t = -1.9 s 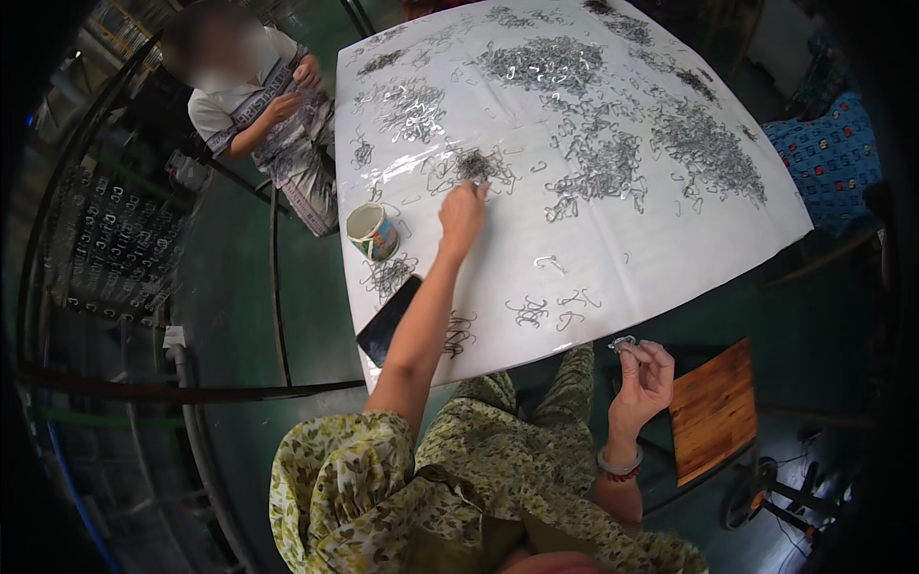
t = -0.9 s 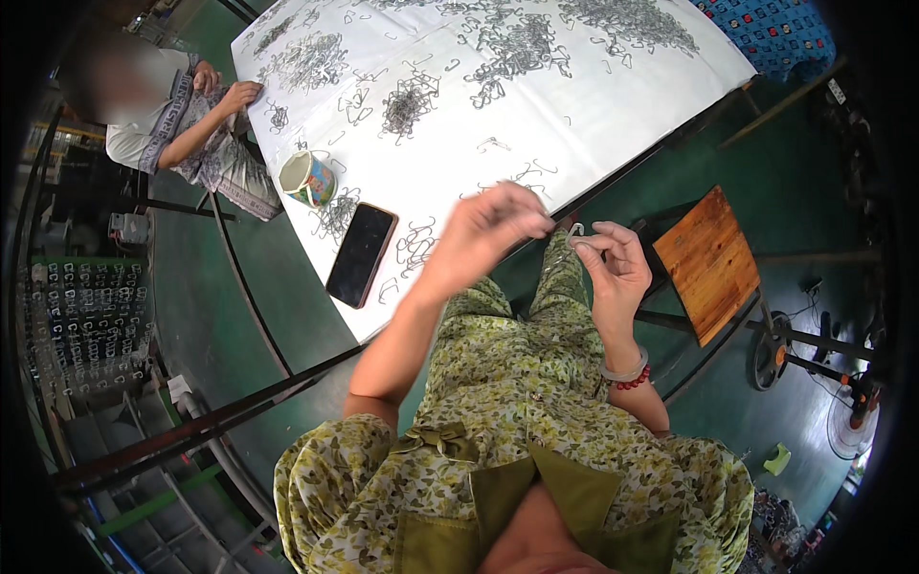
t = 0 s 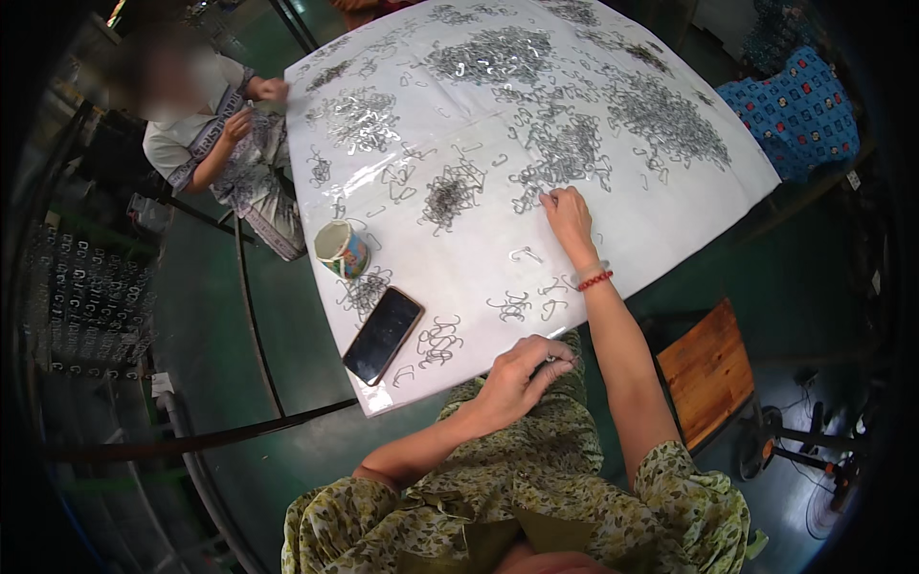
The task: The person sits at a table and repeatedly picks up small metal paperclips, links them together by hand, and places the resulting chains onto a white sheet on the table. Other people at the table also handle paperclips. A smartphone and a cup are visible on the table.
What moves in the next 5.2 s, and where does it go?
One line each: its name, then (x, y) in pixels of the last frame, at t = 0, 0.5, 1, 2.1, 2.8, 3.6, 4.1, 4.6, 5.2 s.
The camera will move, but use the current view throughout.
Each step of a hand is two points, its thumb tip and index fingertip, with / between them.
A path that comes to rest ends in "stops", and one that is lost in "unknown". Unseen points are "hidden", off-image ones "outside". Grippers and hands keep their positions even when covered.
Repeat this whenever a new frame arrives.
chain of linked metal clips: (572, 359) (585, 358) (589, 346) (591, 347) (595, 342) (570, 350) (573, 354) (596, 343) (598, 339)
silver metal clip: (546, 198) (557, 239) (594, 345) hidden hidden hidden hidden hidden hidden
silver metal clip: hidden hidden hidden hidden hidden (588, 176) (600, 237) (604, 339) hidden
left hand: (563, 367)/(565, 357) (572, 365)/(573, 354) (585, 358)/(585, 343) (435, 204)/(434, 202) (587, 347)/(587, 338) (569, 354)/(568, 344) (566, 361)/(565, 352) (588, 355)/(587, 342) (436, 226)/(435, 221)
right hand: (548, 201)/(551, 200) (566, 244)/(568, 240) (604, 342)/(597, 322) (599, 346)/(601, 332) (597, 352)/(602, 340) (597, 192)/(591, 190) (606, 239)/(599, 234) (614, 333)/(618, 300) (616, 331)/(613, 317)

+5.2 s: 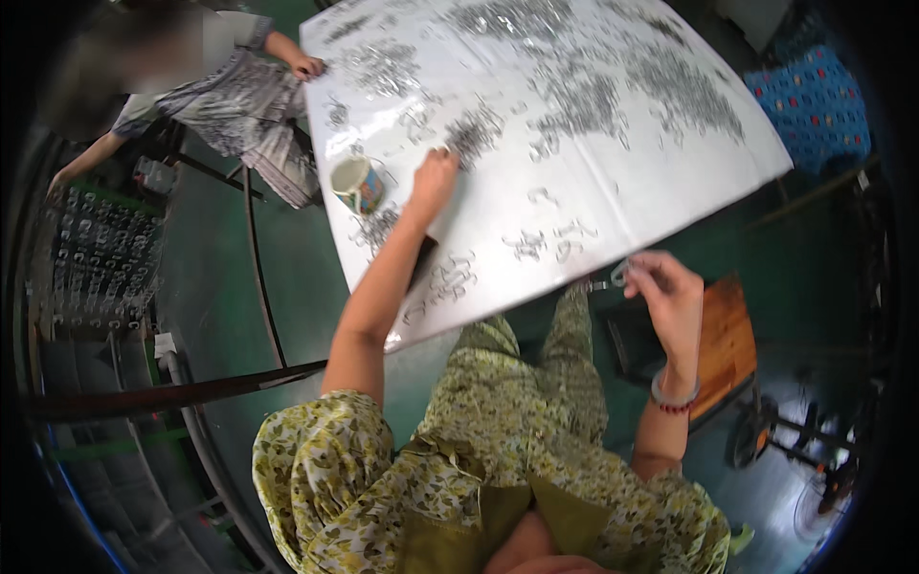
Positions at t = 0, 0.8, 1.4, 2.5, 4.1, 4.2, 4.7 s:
chain of linked metal clips: (615, 278) (624, 279) (609, 284) (618, 283) (609, 290) (608, 296) (606, 298)
left hand: (452, 170)/(452, 165) (614, 283)/(615, 272) (597, 287)/(601, 278) (606, 292)/(606, 275) (596, 292)/(597, 283) (596, 301)/(598, 290) (594, 305)/(594, 296)
right hand: (633, 270)/(630, 257) (629, 286)/(630, 274) (607, 194)/(603, 190) (633, 284)/(633, 279) (608, 207)/(600, 195) (572, 169)/(561, 154) (563, 157)/(560, 148)

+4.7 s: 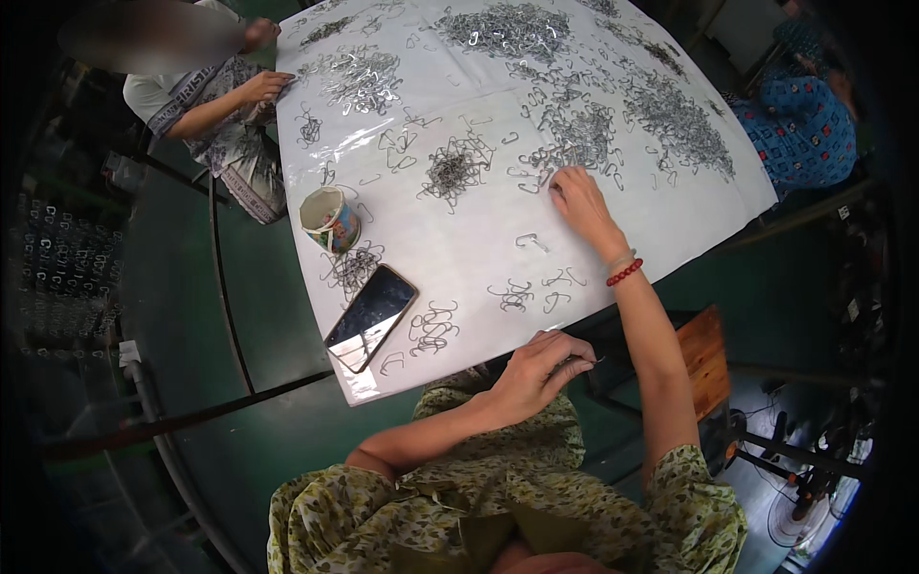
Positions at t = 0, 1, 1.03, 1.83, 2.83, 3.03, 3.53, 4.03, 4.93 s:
chain of linked metal clips: (596, 362) (612, 403) (611, 403) (612, 411) (602, 409) (603, 410) (605, 409) stops
silver metal clip: (554, 184) (596, 225) (595, 224) (575, 209) (564, 208) (573, 210) (567, 223) (575, 217) (592, 230)
left hand: (583, 368)/(584, 359) (598, 408)/(599, 397) (598, 409)/(599, 398) (597, 415)/(600, 406) (589, 415)/(591, 404) (589, 416)/(592, 403) (590, 413)/(594, 404) (593, 412)/(596, 402) (594, 406)/(598, 397)
right hand: (551, 192)/(549, 183) (599, 209)/(600, 209) (599, 208)/(601, 208) (587, 200)/(581, 191) (564, 200)/(564, 195) (569, 198)/(567, 191) (566, 211)/(569, 198) (579, 209)/(574, 199) (596, 225)/(596, 217)

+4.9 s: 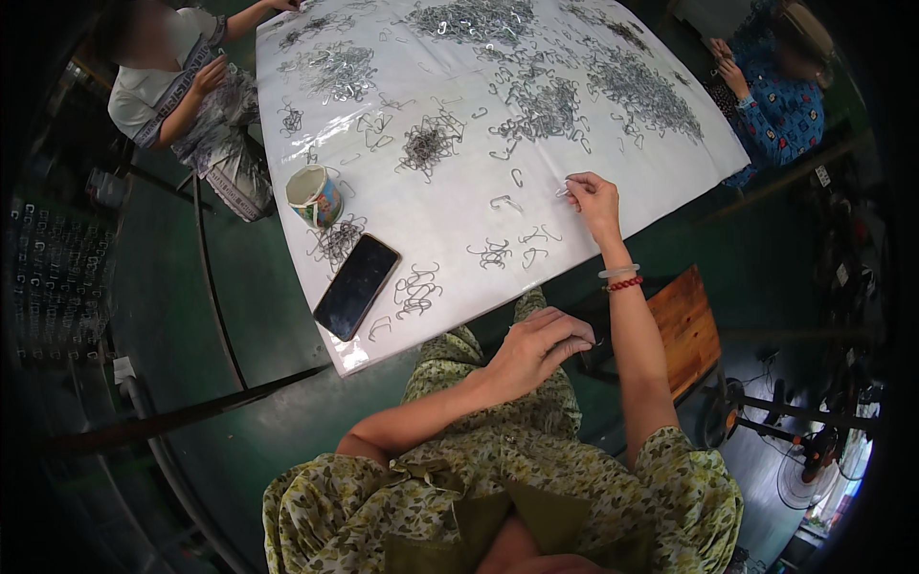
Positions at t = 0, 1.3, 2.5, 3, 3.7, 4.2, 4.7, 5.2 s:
chain of linked metal clips: (597, 343) (577, 292) (570, 294) (541, 302) (571, 304) (582, 283) (548, 291) (568, 278)
silver metal clip: (564, 192) (584, 284) hidden hidden hidden hidden hidden hidden
left hand: (582, 347)/(585, 338) (432, 180)/(427, 169) (568, 287)/(562, 281) (531, 281)/(526, 281) (549, 269)/(548, 266) (568, 295)/(564, 282) (409, 177)/(412, 170) (486, 197)/(484, 190)
right hand: (567, 187)/(567, 181) (588, 295)/(587, 299) (574, 304)/(572, 297) (499, 169)/(501, 169) (573, 255)/(561, 237) (602, 274)/(598, 244) (574, 277)/(570, 271) (589, 263)/(583, 253)

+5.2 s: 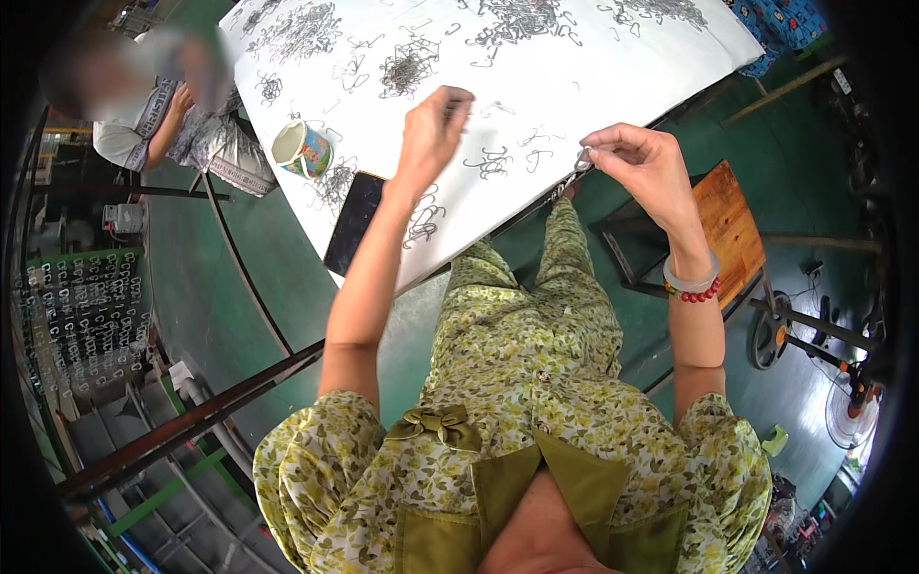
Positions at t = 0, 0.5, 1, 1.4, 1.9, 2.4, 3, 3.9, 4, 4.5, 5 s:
chain of linked metal clips: (573, 174) (573, 161) (573, 177) (558, 188) (557, 193) (576, 176) (577, 185) (571, 193) (574, 200) (595, 205) (718, 254)
silver metal clip: hidden hidden hidden (491, 81) (481, 57) (569, 150) (594, 168) hidden hidden hidden hidden
thin wire hook: hidden hidden hidden hidden hidden hidden hidden (352, 74) (356, 63) (616, 157) hidden
left hand: (469, 106)/(467, 100) (575, 149)/(568, 143) (566, 177)/(563, 170) (555, 190)/(552, 180) (552, 189)/(548, 182) (568, 185)/(564, 176) (467, 116)/(455, 114) (364, 87)/(358, 90) (376, 75)/(371, 77) (610, 174)/(604, 165) (783, 217)/(791, 199)
right hand: (593, 154)/(585, 144) (589, 159)/(586, 148) (512, 80)/(506, 74) (500, 82)/(496, 76) (496, 70)/(490, 71) (572, 154)/(575, 148) (593, 181)/(601, 178) (590, 186)/(596, 186) (592, 187)/(597, 188) (607, 192)/(611, 191) (774, 216)/(788, 206)

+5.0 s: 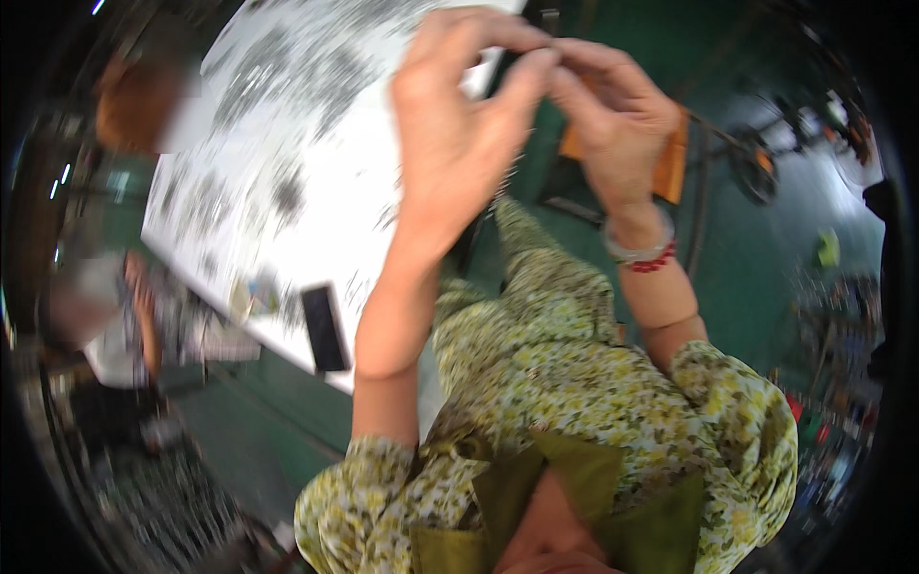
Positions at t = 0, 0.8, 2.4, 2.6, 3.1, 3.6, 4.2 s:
chain of linked metal clips: (517, 151) (847, 247) hidden hidden hidden hidden hidden
tangled clip and wire hook: (351, 185) (351, 185) (351, 185) (353, 180) (346, 179) (338, 188) (306, 209)
left hand: (534, 63)/(524, 44) (475, 172)/(477, 163) (354, 189)/(342, 183) (359, 188)/(350, 188) (360, 192)/(353, 189) (355, 198)/(349, 196) (342, 207)/(339, 210)

